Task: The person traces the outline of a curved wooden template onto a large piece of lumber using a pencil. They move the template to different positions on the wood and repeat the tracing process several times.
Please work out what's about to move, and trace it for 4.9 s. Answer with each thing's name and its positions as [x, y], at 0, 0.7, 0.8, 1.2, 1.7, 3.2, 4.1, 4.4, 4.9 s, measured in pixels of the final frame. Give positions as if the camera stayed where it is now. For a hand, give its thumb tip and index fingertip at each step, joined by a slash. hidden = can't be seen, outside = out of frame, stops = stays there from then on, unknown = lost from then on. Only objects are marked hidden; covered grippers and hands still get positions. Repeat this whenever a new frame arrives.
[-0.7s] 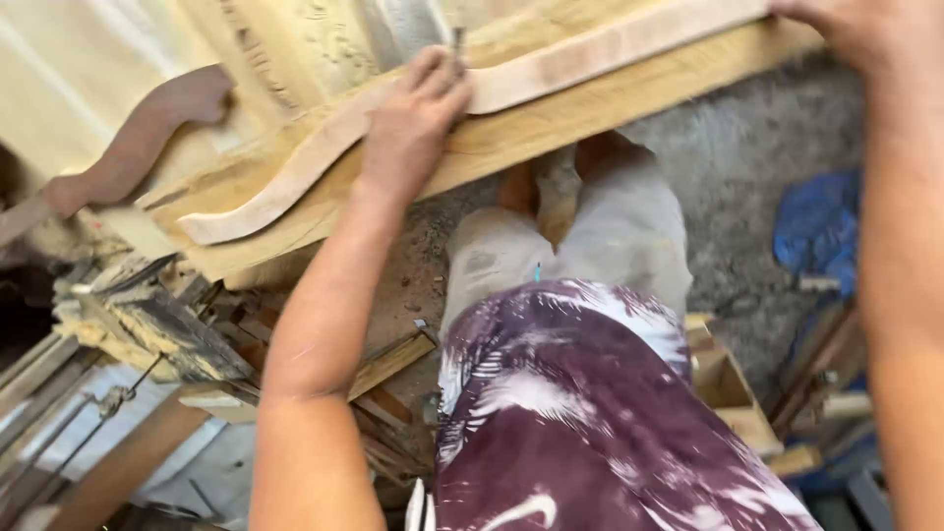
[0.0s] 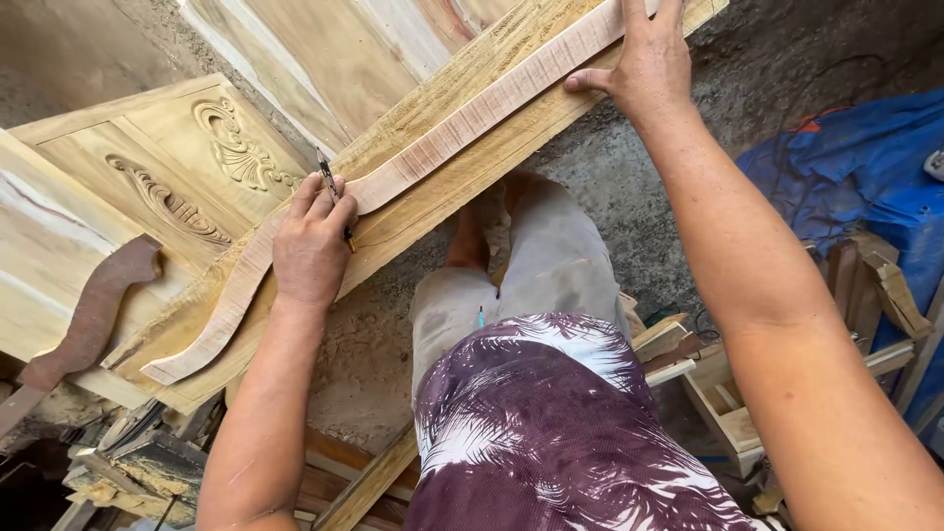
black and yellow pencil: [329, 180] outside outside outside outside [254, 222] [218, 250] [201, 313] [217, 319]
long pale curved wooden template: [406, 167] [572, 61] [582, 52] [511, 108] [523, 93] [342, 202] [306, 216] [302, 226] [294, 249]
left hand: [342, 211]/[348, 203] outside outside outside outside [266, 205]/[266, 189] [229, 248]/[235, 237] [210, 306]/[209, 292] [218, 311]/[214, 295]
right hand: [572, 86]/outside [562, 68]/outside [567, 64]/outside [572, 65]/outside [575, 62]/outside [546, 115]/[574, 72] [316, 279]/[287, 233] [319, 276]/[295, 235] [276, 290]/[298, 223]

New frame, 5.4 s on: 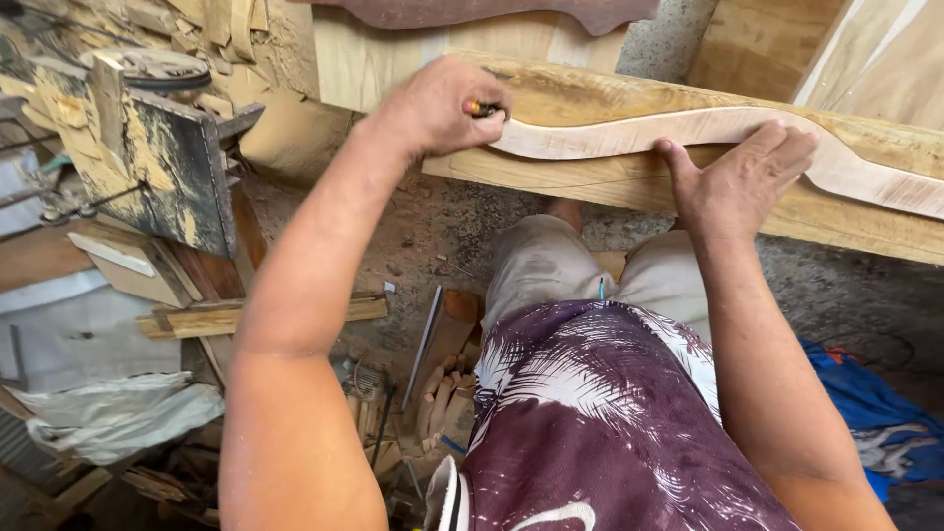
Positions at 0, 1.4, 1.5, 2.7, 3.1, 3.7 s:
black and yellow pencil: [484, 109] [455, 228] [466, 217] [747, 179] [837, 230] [807, 312]
long pale curved wooden template: [841, 170] [777, 173] [767, 167] hidden hidden [898, 254]
left hand: [496, 116]/[500, 122] [454, 213]/[444, 196] [469, 205]/[458, 188] [731, 166]/[717, 160] [844, 219]/[828, 209] [806, 297]/[789, 285]
right hand: [658, 150]/[772, 124] [678, 143]/[762, 89] [675, 144]/[738, 84] unknown

